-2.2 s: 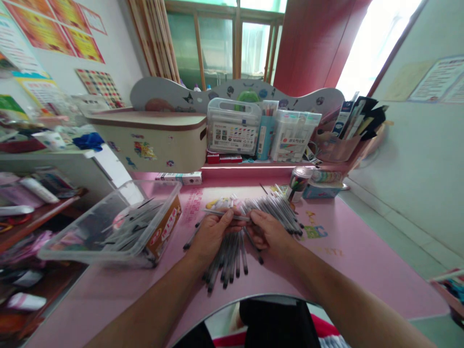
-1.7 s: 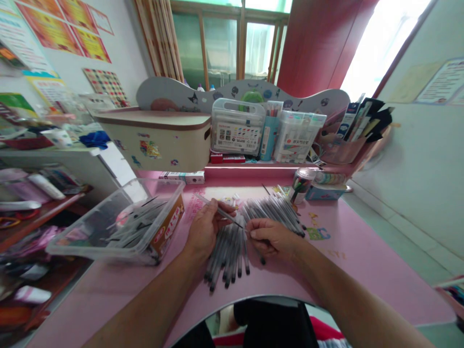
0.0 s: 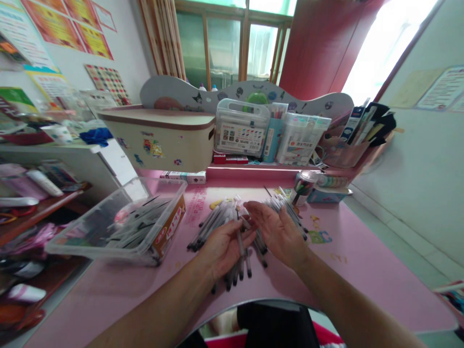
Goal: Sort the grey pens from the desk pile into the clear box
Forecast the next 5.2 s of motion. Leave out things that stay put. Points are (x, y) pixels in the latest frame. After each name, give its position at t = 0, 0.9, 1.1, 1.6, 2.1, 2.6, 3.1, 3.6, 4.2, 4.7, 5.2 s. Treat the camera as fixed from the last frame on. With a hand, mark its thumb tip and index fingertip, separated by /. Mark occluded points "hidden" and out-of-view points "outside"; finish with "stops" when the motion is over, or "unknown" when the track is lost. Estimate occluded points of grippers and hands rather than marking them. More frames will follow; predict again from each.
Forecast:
grey pen: hidden hidden hidden hidden (257, 220) (232, 217) (236, 220) (234, 217) (230, 216) (229, 266) (234, 221)
right hand: (282, 202)/(251, 205) (264, 228)/(266, 228) (267, 228)/(268, 228) (265, 230)/(262, 232) (256, 229)/(257, 234) (256, 221)/(249, 215) (247, 232)/(243, 237) (245, 231)/(244, 242) (246, 228)/(239, 226) (253, 218)/(261, 237) (258, 209)/(264, 228)

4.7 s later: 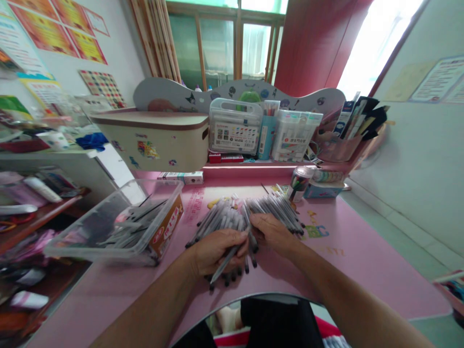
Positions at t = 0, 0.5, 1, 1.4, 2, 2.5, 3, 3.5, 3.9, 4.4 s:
grey pen: (226, 262) (230, 219) (229, 215) (230, 215) (231, 215) (231, 215) (226, 214) (212, 205) (224, 214) (233, 233)
left hand: (249, 232)/(242, 254) (243, 218)/(248, 215) (234, 209)/(238, 213) (233, 209)/(238, 213) (233, 209)/(237, 213) (233, 209)/(238, 214) (229, 206)/(234, 214) (199, 196)/(205, 196) (234, 209)/(232, 212) (238, 218)/(241, 213)
right hand: (249, 215)/(258, 233) (254, 206)/(261, 225) (253, 209)/(255, 224) (251, 212)/(253, 224) (249, 217)/(251, 218) (251, 211)/(249, 218) (255, 220)/(253, 217) (260, 208)/(270, 215) (245, 216)/(248, 224) (272, 194)/(255, 204)

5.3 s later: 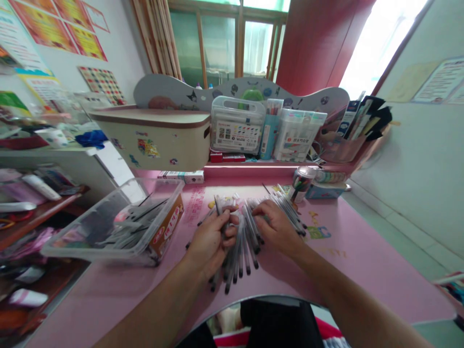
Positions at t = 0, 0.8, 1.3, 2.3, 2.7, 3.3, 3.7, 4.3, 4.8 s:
grey pen: (220, 217) (141, 179) hidden hidden hidden hidden hidden hidden hidden
grey pen: hidden hidden (246, 205) (237, 211) (234, 212) (229, 210) (230, 260) (244, 222) (233, 218)
left hand: (229, 213)/(233, 210) (153, 187)/(155, 189) unknown
right hand: (257, 217)/(253, 218) (256, 235)/(254, 228) (257, 226)/(251, 217) (248, 225)/(236, 216) (243, 226)/(240, 236) (246, 224)/(239, 229) (255, 211)/(256, 228) (257, 206)/(262, 223) (253, 211)/(257, 222)

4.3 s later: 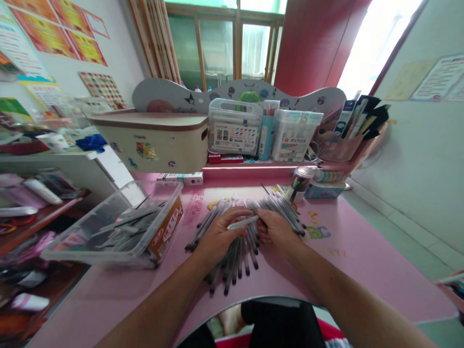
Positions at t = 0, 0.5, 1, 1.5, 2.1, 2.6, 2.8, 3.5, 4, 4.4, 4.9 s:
grey pen: (242, 223) (231, 219) (228, 215) (229, 215) (228, 214) (225, 212) (225, 213) (203, 201) (228, 225) (238, 235) (220, 217)
left hand: (250, 227)/(252, 214) (243, 219)/(248, 216) (238, 212)/(241, 214) (237, 212)/(240, 214) (236, 212)/(240, 214) (228, 206)/(230, 210) (230, 208)/(232, 213) (221, 201)/(219, 199) (232, 214)/(233, 213) (246, 234)/(244, 218) (230, 215)/(230, 208)
right hand: (255, 207)/(261, 224) (252, 212)/(256, 223) (249, 217)/(254, 223) (251, 217)/(251, 218) (249, 217)/(252, 226) (252, 222)/(255, 221) (252, 222)/(249, 221) (258, 206)/(261, 216) (252, 220)/(252, 215) (261, 212)/(248, 209) (257, 214)/(250, 214)

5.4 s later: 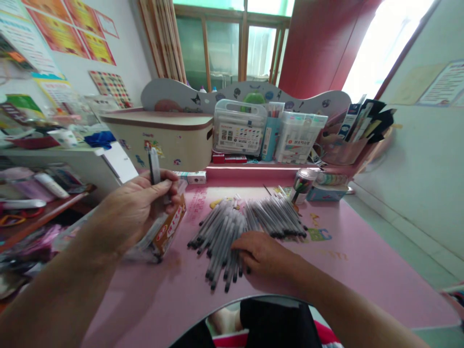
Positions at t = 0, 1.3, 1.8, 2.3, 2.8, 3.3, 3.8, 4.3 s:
grey pen: hidden hidden (236, 260) (253, 213) (237, 210) (233, 215) stops
left hand: (173, 187)/(175, 180) (200, 200)/(210, 196) (235, 211)/(238, 203) (240, 217)/(239, 206) (231, 210)/(226, 208) (243, 218)/(241, 210) (243, 223)/(246, 219) (244, 220)/(243, 227)
right hand: (243, 255)/(230, 252) (238, 258)/(233, 260) (239, 250)/(238, 252) (258, 217)/(256, 212) (257, 213)/(257, 210) (252, 228)/(245, 212) (248, 228)/(240, 230) (242, 230)/(238, 242)

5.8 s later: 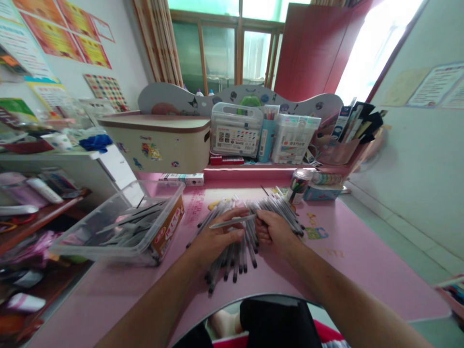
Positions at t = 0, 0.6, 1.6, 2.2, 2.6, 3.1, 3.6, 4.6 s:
grey pen: (232, 222) (228, 215) (226, 215) (225, 214) (217, 219) (228, 218) (234, 233) (193, 196)
left hand: (246, 231)/(248, 213) (234, 210)/(239, 216) (234, 210)/(239, 216) (226, 205)/(231, 213) (209, 200)/(218, 202) (236, 218)/(235, 210) (237, 218)/(239, 214) (209, 206)/(209, 198)
right hand: (254, 209)/(261, 225) (248, 216)/(254, 230) (249, 215)/(250, 226) (249, 222)/(248, 224) (255, 253)/(251, 250) (250, 237)/(247, 235) (269, 198)/(257, 208) (252, 242)/(253, 246)

